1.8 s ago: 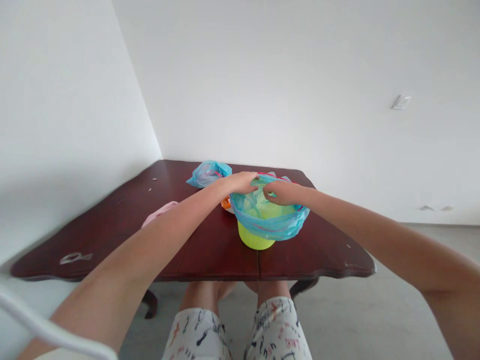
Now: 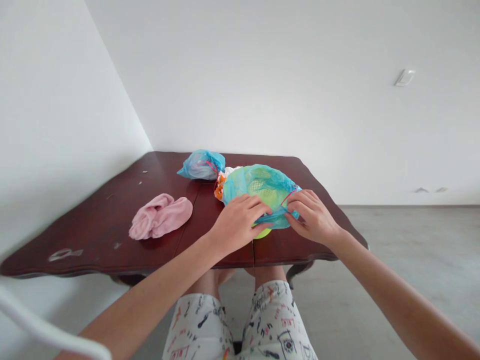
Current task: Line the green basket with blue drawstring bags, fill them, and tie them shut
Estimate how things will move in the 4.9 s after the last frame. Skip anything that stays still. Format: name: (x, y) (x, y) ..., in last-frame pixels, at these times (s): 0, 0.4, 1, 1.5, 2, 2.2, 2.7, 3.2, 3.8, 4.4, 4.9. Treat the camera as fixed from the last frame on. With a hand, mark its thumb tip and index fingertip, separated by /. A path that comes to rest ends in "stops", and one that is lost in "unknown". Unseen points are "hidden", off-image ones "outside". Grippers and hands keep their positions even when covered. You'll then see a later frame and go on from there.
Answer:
blue drawstring bag: (261, 194) (268, 195) (273, 185) (266, 194) (264, 195) (263, 193) (264, 192) (264, 186) (258, 196) (266, 193) (266, 182)
left hand: (272, 226)/(268, 217) (250, 197)/(261, 198) (258, 183)/(256, 175) (263, 224)/(251, 209) (230, 220)/(234, 214) (213, 184)/(219, 194) (234, 183)/(224, 190) (220, 157)/(221, 169) (235, 184)/(225, 185) (222, 200)/(225, 189) (236, 155)/(232, 162)
right hand: (287, 213)/(288, 216) (288, 200)/(288, 196) (285, 156)/(295, 156) (302, 191)/(309, 191) (305, 215)/(304, 220) (313, 183)/(307, 194) (302, 181)/(310, 184) (308, 172)/(309, 174) (293, 196)/(282, 196) (303, 186)/(308, 184) (302, 157)/(298, 168)

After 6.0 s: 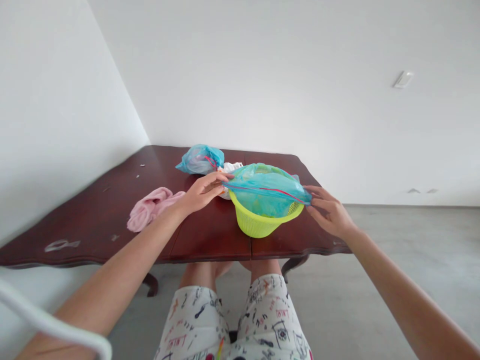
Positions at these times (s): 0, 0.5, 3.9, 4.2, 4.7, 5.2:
white and orange plastic bag: (229, 172) (229, 172) (229, 172) (228, 171) (222, 177) (216, 183)
left hand: (227, 189)/(228, 187) (230, 202)/(229, 202) (228, 168)/(239, 175) (233, 191)/(229, 172) unknown
right hand: (308, 209)/(304, 210) (299, 215)/(297, 216) (255, 191)/(252, 198) (323, 180)/(315, 181) (319, 241)/(310, 239) (262, 301)/(251, 305)

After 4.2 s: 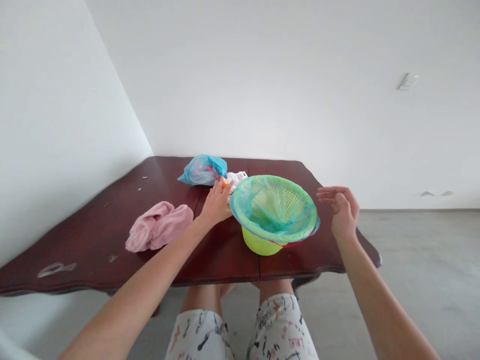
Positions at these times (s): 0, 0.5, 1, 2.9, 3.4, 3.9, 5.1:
white and orange plastic bag: (232, 183) (225, 190) (219, 196) (198, 323) (273, 344) (295, 182) (262, 214)
right hand: (337, 192)/(327, 192) (334, 259)/(324, 256) (275, 337)/(261, 341) outside/(229, 289) (260, 349)/(266, 313) (311, 178)/(301, 170) (305, 228)/(298, 224)

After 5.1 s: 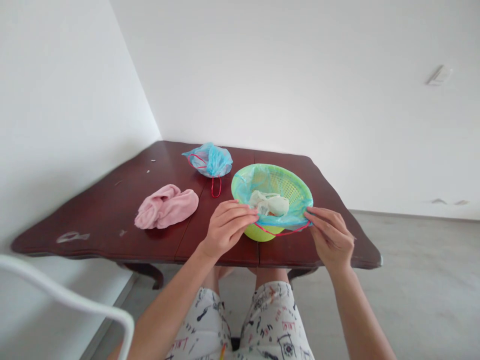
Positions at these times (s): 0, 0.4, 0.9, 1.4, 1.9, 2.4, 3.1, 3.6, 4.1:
blue drawstring bag: (272, 203) (275, 199) (274, 184) (278, 186) (266, 220) (262, 213) (264, 211) (274, 217) (286, 230)
left hand: (249, 220)/(258, 219) (251, 201)/(241, 197) (249, 156)/(234, 162) (230, 163)/(230, 171) (253, 246)/(259, 242) (253, 235)/(257, 234) (266, 236)/(270, 234) (269, 235)/(271, 238) (224, 252)/(230, 258)
right hand: (311, 222)/(304, 216) (318, 198)/(312, 197) (317, 168)/(315, 165) (350, 192)/(346, 190) (317, 264)/(318, 261) (294, 215)/(296, 210) (299, 204)/(300, 211) (318, 209)/(319, 217) (368, 198)/(369, 208)

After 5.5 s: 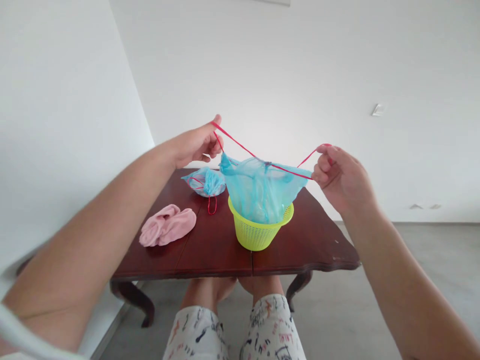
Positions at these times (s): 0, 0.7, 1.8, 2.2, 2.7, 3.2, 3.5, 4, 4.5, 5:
blue drawstring bag: (263, 188) (265, 199) (251, 216) (249, 223) (250, 220) (254, 210) (252, 208) (253, 228) (262, 225) (265, 215)
left hand: (221, 113)/(216, 142) (285, 134)/(285, 136) (267, 166)/(261, 183) (263, 181)/(256, 200) (254, 174)/(261, 196) (253, 164)/(263, 182) (254, 177)/(256, 189) (263, 206)/(284, 196) (268, 229)/(281, 221) (242, 225)/(246, 241)
right hand: (327, 143)/(319, 153) (272, 117)/(293, 131) (263, 178)/(259, 178) (258, 193)/(258, 184) (265, 185)/(272, 192) (255, 212)/(250, 213) (264, 206)/(263, 196) (263, 191)/(257, 199) (269, 190)/(268, 198) (295, 181)/(293, 190)

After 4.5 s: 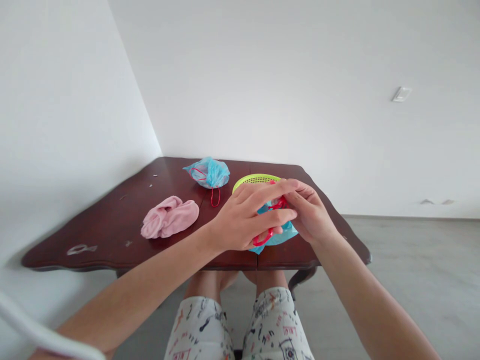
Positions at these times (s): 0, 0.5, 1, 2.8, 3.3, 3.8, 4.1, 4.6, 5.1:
blue drawstring bag: (274, 226) (276, 212) (286, 217) (230, 173) (217, 194) stops
pink cloth: (169, 217) (169, 217) (169, 217) (169, 217) (169, 217) (187, 217) (184, 236) (266, 232) (351, 228)
left hand: (283, 233)/(297, 222) (251, 225)/(254, 243) (279, 248)/(275, 238) (239, 185)/(236, 180) (206, 193)/(200, 174) (179, 237)/(178, 217) (177, 254)/(175, 241) unknown
right hand: (284, 185)/(280, 194) (311, 175)/(306, 184) (261, 258)/(250, 249) unknown

